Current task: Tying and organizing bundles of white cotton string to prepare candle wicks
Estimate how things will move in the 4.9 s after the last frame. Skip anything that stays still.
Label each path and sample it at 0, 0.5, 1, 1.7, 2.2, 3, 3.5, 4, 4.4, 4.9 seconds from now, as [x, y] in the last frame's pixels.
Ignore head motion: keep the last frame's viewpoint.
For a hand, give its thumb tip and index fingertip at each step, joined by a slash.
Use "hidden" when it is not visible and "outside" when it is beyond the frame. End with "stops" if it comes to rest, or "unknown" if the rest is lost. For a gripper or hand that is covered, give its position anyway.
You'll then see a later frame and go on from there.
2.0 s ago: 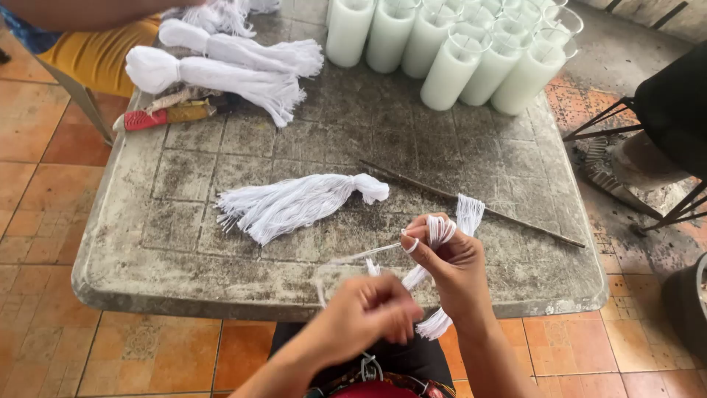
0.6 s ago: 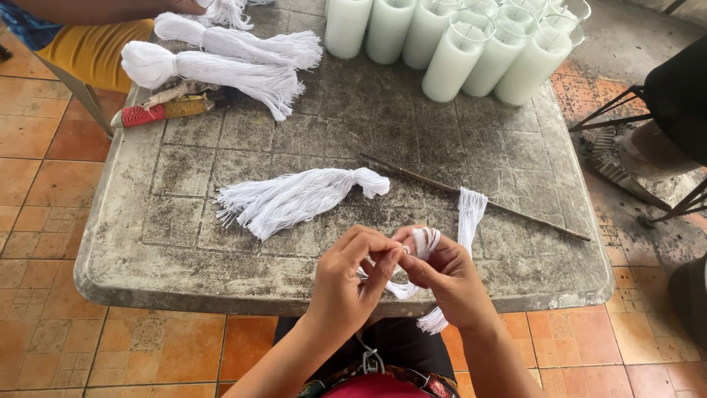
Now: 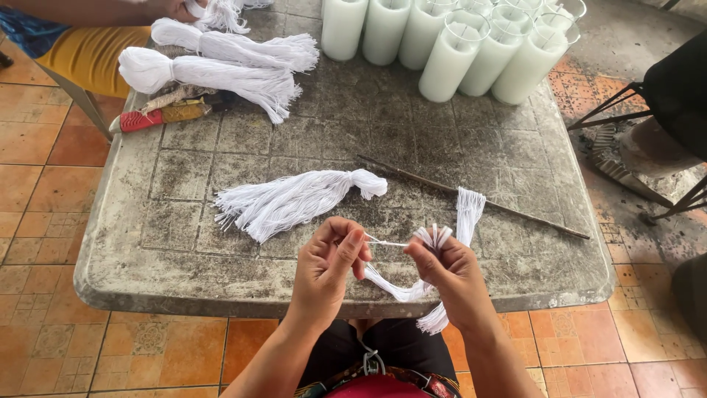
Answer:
thin looped bunch of white strings: [420, 285] [414, 255] [437, 285] [418, 264] [426, 265] [409, 272] [427, 264] [449, 225] [403, 239] [395, 243]
thick knotted bundle of white strings: [298, 198] [298, 198] [298, 198] [298, 198] [298, 198] [298, 198] [298, 198] [298, 198] [286, 200] [282, 194]
single white string: [387, 243] [398, 256] [404, 272] [413, 240] [424, 257] [383, 264] [378, 252] hidden hidden hidden
left hand: [359, 237]/[365, 243] [397, 247]/[390, 258] [398, 285]/[390, 292] [419, 273]/[403, 255] [420, 261]/[416, 252] [363, 287]/[357, 290] [333, 249]/[339, 245] [341, 197]/[353, 220] [356, 185]/[355, 182] [346, 180]/[348, 173]
right hand: [412, 249]/[409, 249] [398, 262]/[393, 253] [399, 251]/[407, 250] [427, 247]/[418, 245] [445, 242]/[429, 251] [434, 229]/[435, 245] [484, 232]/[454, 206] [575, 216]/[556, 219] [402, 183]/[392, 177] [369, 186]/[368, 178]

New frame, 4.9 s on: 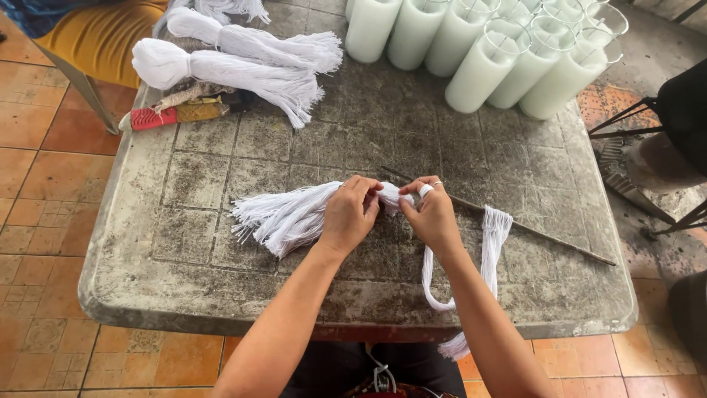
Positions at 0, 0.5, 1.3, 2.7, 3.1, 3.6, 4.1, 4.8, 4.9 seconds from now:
thin looped bunch of white strings: [428, 268] [427, 268] [515, 355] [482, 279] [439, 293] [498, 312] [480, 319] stops
thick knotted bundle of white strings: [309, 210] [308, 213] [311, 220] [328, 227] stops
single white string: hidden hidden [432, 311] [415, 265] [469, 268] [421, 307] [431, 349] stops
left hand: [377, 198]/[380, 190] [377, 211]/[383, 213] [381, 206]/[383, 203] [349, 299]/[338, 295] [394, 298]/[389, 291] [399, 291]/[401, 275] [440, 299]/[432, 293] [434, 299]/[426, 296] [433, 299]/[425, 297]
right hand: [401, 205]/[400, 196] [406, 203]/[407, 199] [568, 393]/[590, 390] [482, 235]/[486, 233] [396, 302]/[395, 300] [463, 284]/[467, 286] [442, 310]/[442, 303] stops

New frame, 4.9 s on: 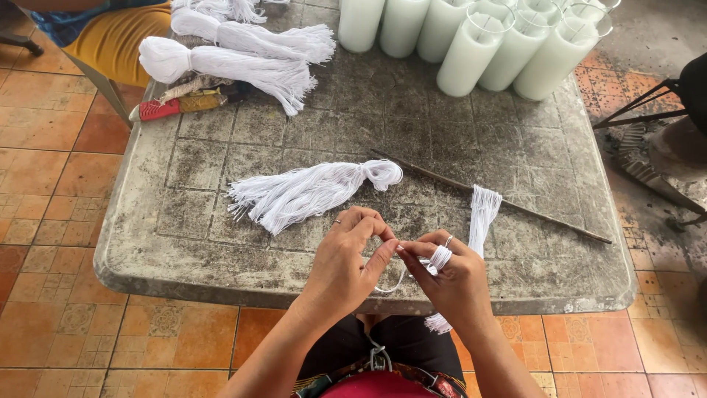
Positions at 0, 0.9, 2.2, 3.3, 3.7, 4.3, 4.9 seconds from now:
thin looped bunch of white strings: [437, 261] [444, 257] [457, 264] [433, 286] [463, 259] [439, 286] [442, 288]
single white string: [391, 287] [373, 273] [388, 221] [359, 300] [434, 246] [444, 245] [423, 272]
right hand: [402, 255]/[401, 248] [410, 249]/[409, 245] [453, 226]/[454, 228] [422, 262]/[421, 255] [443, 237]/[442, 235] [440, 254]/[439, 254] [445, 241]/[443, 254]

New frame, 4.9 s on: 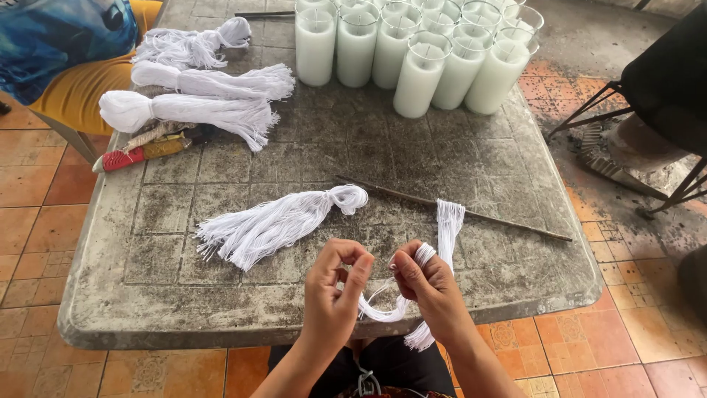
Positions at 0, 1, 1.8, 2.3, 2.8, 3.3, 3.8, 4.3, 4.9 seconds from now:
thin looped bunch of white strings: [400, 304] [404, 300] [392, 270] [405, 256] [455, 246] [444, 246] [372, 316] [406, 279] [411, 280]
single white string: [381, 290] [377, 260] [405, 246] hidden hidden hidden hidden hidden hidden
single white string: hidden hidden hidden hidden hidden [359, 188] [363, 309] [376, 289] [379, 275]
left hand: [374, 264]/[372, 269] [357, 261]/[359, 263] [384, 262]/[373, 245] [394, 262]/[398, 240] [342, 185]/[344, 175] [330, 187]/[336, 177] [332, 187]/[339, 183] [374, 242]/[374, 241] [369, 239]/[371, 244]
right hand: [399, 258]/[399, 270] [399, 263]/[399, 271] [405, 261]/[404, 273] [439, 221]/[428, 219] [379, 189]/[378, 185] [367, 193]/[368, 193] [419, 292]/[435, 294] [378, 236]/[379, 235] [388, 235]/[386, 239]

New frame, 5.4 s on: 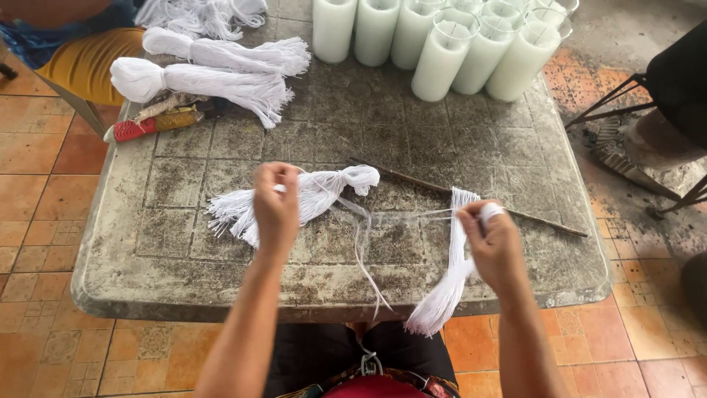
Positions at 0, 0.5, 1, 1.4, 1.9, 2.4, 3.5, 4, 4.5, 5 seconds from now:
thin looped bunch of white strings: [468, 265] [447, 273] [510, 260] [458, 269] [410, 240] [463, 274] [391, 282] [403, 276] [404, 290] [404, 308]
single white string: [414, 216] [397, 218] [421, 224] [371, 233] [380, 279] [389, 237] [327, 275] [385, 250] [378, 305] [391, 252]
single white string: [360, 249] [321, 250] [281, 252] stops
left hand: [297, 175]/[299, 181] [368, 207]/[373, 192] [318, 234]/[319, 242] [348, 242]/[342, 236] [378, 234]/[379, 231] [333, 232]/[337, 234] [360, 255]/[360, 245] [396, 272]/[382, 269] [384, 250]/[392, 249] [375, 241]/[373, 247]
right hand: [462, 218]/[457, 223] [424, 228]/[421, 228] [531, 219]/[533, 224] [379, 253]/[383, 236] [372, 245]/[372, 241] [444, 231]/[449, 215] [375, 253]/[372, 247] [391, 240]/[394, 240] [398, 253]/[401, 252] [400, 250]/[399, 259]

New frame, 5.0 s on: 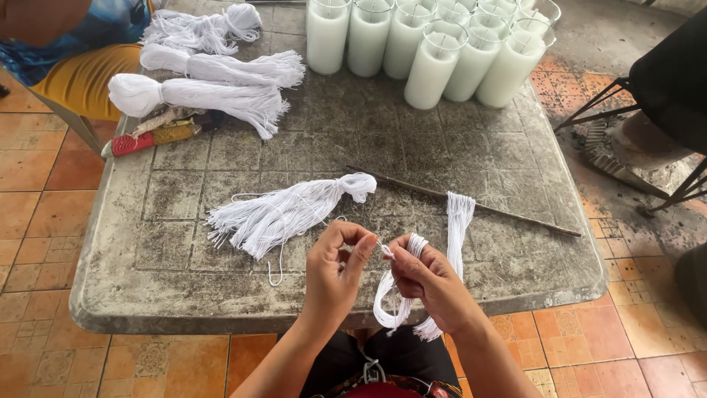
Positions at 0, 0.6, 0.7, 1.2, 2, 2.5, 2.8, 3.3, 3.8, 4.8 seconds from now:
thin looped bunch of white strings: [402, 307] [408, 286] [412, 282] [395, 275] [449, 255] [418, 296] [406, 299] [414, 295] [494, 273] [483, 251]
single white string: [387, 253] [382, 250] [384, 253] [404, 317] hidden hidden hidden hidden hidden hidden
single white string: [281, 256] [281, 256] [281, 256] [281, 256] [281, 256] [315, 221] [326, 221] [322, 229] [404, 243] [388, 268]
left hand: [371, 242]/[370, 249] [379, 251]/[380, 258] [382, 261]/[377, 270] [371, 247]/[372, 242] [363, 256]/[367, 264] [367, 228]/[362, 233] [380, 244]/[375, 252] [392, 248]/[388, 252] [371, 251]/[372, 250] [387, 236]/[379, 235]
right hand: [396, 251]/[395, 260] [385, 255]/[387, 255] [386, 255]/[390, 249] [402, 252]/[402, 260] [540, 228]/[536, 231] [396, 251]/[388, 247] [393, 242]/[382, 246] [419, 236]/[408, 232] [580, 215]/[575, 219] [445, 242]/[442, 240]

